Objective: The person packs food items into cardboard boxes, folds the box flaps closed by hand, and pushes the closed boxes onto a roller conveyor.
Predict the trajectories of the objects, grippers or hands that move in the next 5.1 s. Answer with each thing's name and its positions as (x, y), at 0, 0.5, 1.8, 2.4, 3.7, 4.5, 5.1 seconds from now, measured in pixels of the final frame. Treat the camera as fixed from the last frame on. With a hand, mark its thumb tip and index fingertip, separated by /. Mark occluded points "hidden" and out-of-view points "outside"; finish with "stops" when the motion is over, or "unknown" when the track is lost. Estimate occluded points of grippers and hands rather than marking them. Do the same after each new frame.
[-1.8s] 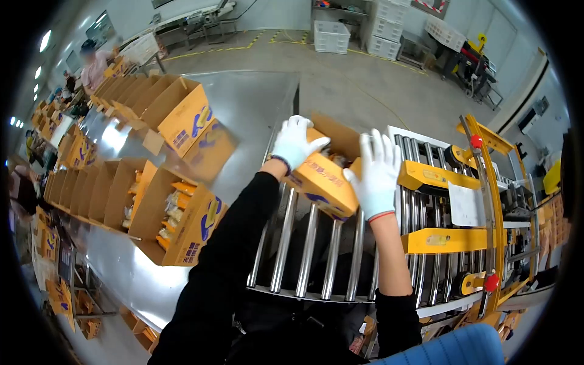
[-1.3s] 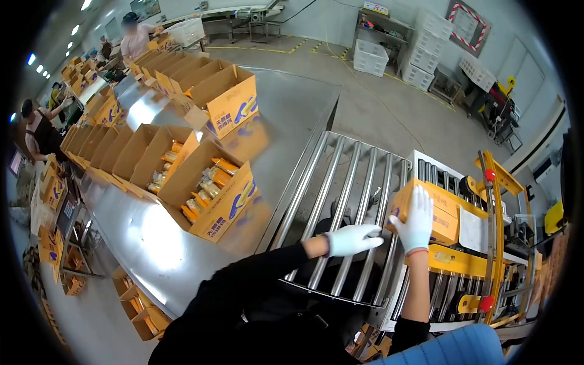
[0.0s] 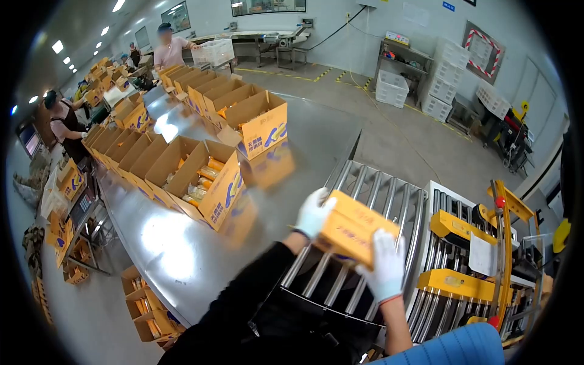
orange cardboard snack box: (354, 232) (450, 243) hidden hidden hidden hidden hidden
orange cardboard snack box: (206, 183) (216, 180) (434, 233) (461, 248) hidden hidden hidden
orange cardboard snack box: (255, 123) (255, 123) (255, 123) (348, 194) (450, 242) hidden hidden
orange cardboard snack box: (172, 170) (172, 170) (172, 170) (172, 170) (234, 186) (311, 218) (351, 235)
left hand: (341, 205)/(332, 194) (237, 195)/(235, 196) (403, 236)/(398, 224) (309, 154)/(304, 144) (256, 196)/(249, 182) (301, 211)/(289, 193) (322, 210)/(321, 199)
right hand: (361, 267)/(379, 233) (426, 245)/(429, 228) (408, 246)/(433, 217) (347, 270)/(365, 240) (424, 248)/(434, 227) (338, 232)/(354, 197) (344, 273)/(356, 239)

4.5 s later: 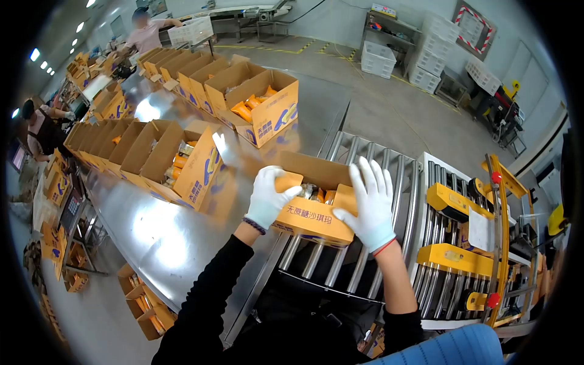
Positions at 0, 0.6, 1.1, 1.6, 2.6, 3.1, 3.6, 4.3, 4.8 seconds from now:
orange cardboard snack box: (313, 201) (353, 215) (440, 220) (460, 235) hidden hidden hidden hidden hidden
orange cardboard snack box: (183, 164) (183, 164) (183, 164) (259, 205) (319, 196) (437, 218) (472, 231) hidden hidden
orange cardboard snack box: (146, 151) (146, 151) (146, 151) (146, 151) (146, 151) (146, 151) (323, 212) (359, 201) (452, 206)
left hand: (295, 189)/(281, 170) (318, 187)/(315, 175) (344, 216)/(344, 201) (242, 176)/(241, 166) (305, 169)/(292, 155) (398, 236)/(394, 221) (282, 166)/(280, 161) (300, 174)/(292, 166) (386, 212)/(380, 196)
right hand: (337, 210)/(353, 172) (345, 252)/(356, 217) (419, 221)/(437, 197) (322, 258)/(325, 232) (334, 229)/(356, 190) (413, 220)/(422, 196) (361, 253)/(370, 227) (339, 217)/(363, 178) (405, 218)/(430, 191)

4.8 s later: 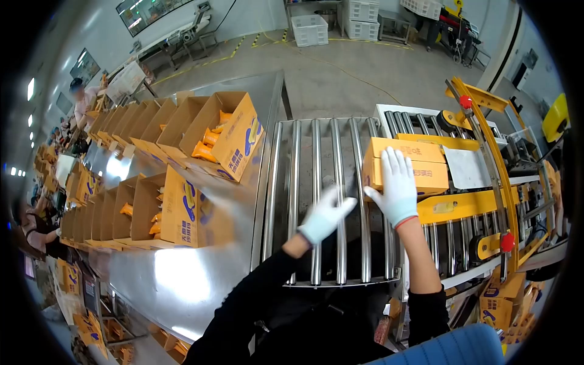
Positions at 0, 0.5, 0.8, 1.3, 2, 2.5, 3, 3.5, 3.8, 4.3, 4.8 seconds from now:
orange cardboard snack box: (406, 168) (444, 182) (444, 182) hidden hidden hidden hidden hidden hidden hidden hidden
orange cardboard snack box: (222, 135) (253, 155) (288, 202) (326, 190) (415, 219) (415, 219) hidden hidden hidden hidden hidden
orange cardboard snack box: (165, 210) (165, 210) (165, 210) (165, 210) (216, 219) (257, 203) (402, 176) (427, 195) (427, 195) hidden hidden
orange cardboard snack box: (182, 130) (182, 130) (182, 130) (182, 130) (182, 130) (182, 130) (182, 130) (271, 178) (293, 192) (398, 174) (429, 189)
orange cardboard snack box: (126, 212) (126, 212) (126, 212) (126, 212) (126, 212) (126, 212) (126, 212) (126, 212) (126, 212) (126, 212) (156, 226)
left hand: (340, 193)/(329, 178) (234, 196)/(231, 194) (273, 211)/(269, 195) (308, 171)/(296, 163) (187, 207)/(180, 192) (243, 175)/(243, 170) (358, 173)/(347, 154) (228, 205)/(227, 196) (269, 185)/(260, 167) (376, 180)/(365, 165) (180, 215)/(176, 221)
right hand: (369, 189)/(386, 151) (331, 207)/(352, 163) (316, 235)/(309, 204) (366, 221)/(371, 176) (294, 263)/(284, 226) (287, 226)/(292, 180) (404, 203)/(417, 155) (316, 225)/(315, 181) (316, 201)/(313, 169) (390, 198)/(405, 151) (334, 230)/(333, 200)

